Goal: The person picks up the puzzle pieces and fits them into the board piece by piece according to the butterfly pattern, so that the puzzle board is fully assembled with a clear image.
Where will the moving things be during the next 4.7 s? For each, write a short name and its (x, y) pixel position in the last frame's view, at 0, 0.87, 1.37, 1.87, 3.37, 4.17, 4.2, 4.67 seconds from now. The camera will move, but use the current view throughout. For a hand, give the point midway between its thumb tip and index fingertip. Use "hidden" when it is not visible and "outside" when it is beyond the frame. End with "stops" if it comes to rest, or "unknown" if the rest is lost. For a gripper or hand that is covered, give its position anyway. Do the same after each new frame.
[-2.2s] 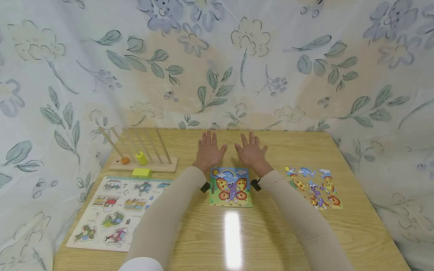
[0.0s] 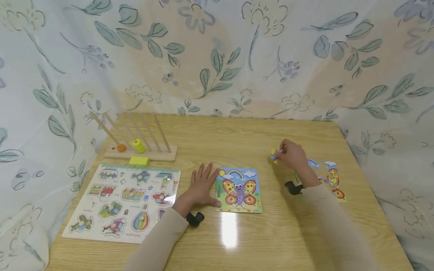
sun corner puzzle piece: (275, 156) (223, 174) stops
rainbow puzzle piece: (313, 163) (313, 163) (313, 163) (313, 163) (236, 175) stops
right hand: (272, 155) (228, 174) (235, 168) unknown

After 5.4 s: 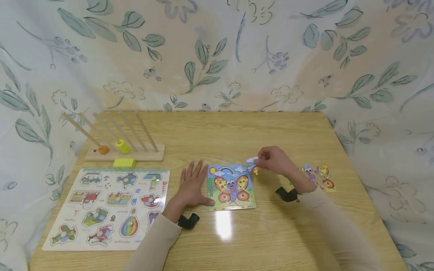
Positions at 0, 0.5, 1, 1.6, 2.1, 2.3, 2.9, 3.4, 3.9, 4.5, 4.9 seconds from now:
cloud corner puzzle piece: (253, 163) (242, 170) stops
tree and yellow wing puzzle piece: (293, 170) (293, 170) (293, 170) (292, 169) (288, 166) (278, 164) (217, 184) stops
right hand: (261, 161) (245, 168) (245, 168) (292, 166) (289, 167) (279, 161) (222, 182) (223, 183) (224, 184) (266, 168) (303, 174)

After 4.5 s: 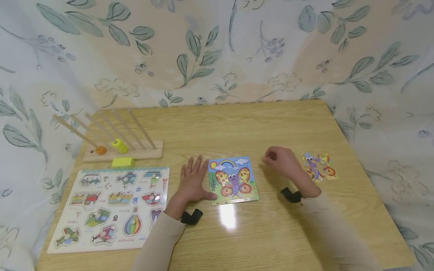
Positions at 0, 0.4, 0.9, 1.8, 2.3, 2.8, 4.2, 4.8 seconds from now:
green corner puzzle piece with red wing: (297, 176) (297, 176) (298, 175) (220, 191) (220, 194) stops
purple butterfly face puzzle piece: (311, 160) (311, 160) (311, 160) (311, 160) (311, 160) (311, 160) (243, 175) (234, 178)
right hand: (266, 160) (302, 164) (300, 177) (225, 190) (225, 189) (250, 172) (248, 167) (234, 176)

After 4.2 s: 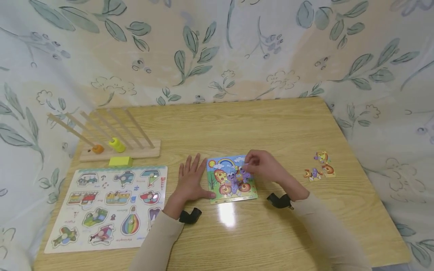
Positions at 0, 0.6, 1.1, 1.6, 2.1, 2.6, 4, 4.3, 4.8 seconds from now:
purple butterfly face puzzle piece: (242, 173) (233, 176) stops
yellow spotted wing puzzle piece: (321, 157) (321, 157) (321, 157) (322, 155) (314, 154) (247, 170) (244, 173) stops
purple butterfly tail puzzle piece: (313, 174) (313, 174) (313, 174) (313, 174) (313, 174) (313, 174) (313, 172) (309, 173) (288, 169)
right hand: (247, 166) (233, 174) unknown

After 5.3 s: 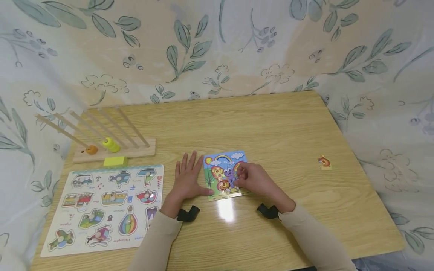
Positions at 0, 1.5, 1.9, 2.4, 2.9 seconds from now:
red wing corner puzzle piece: (325, 163) (325, 163) (324, 162) (320, 163) (266, 174)
right hand: (238, 182) (321, 156) (325, 164) (323, 168) (271, 169)

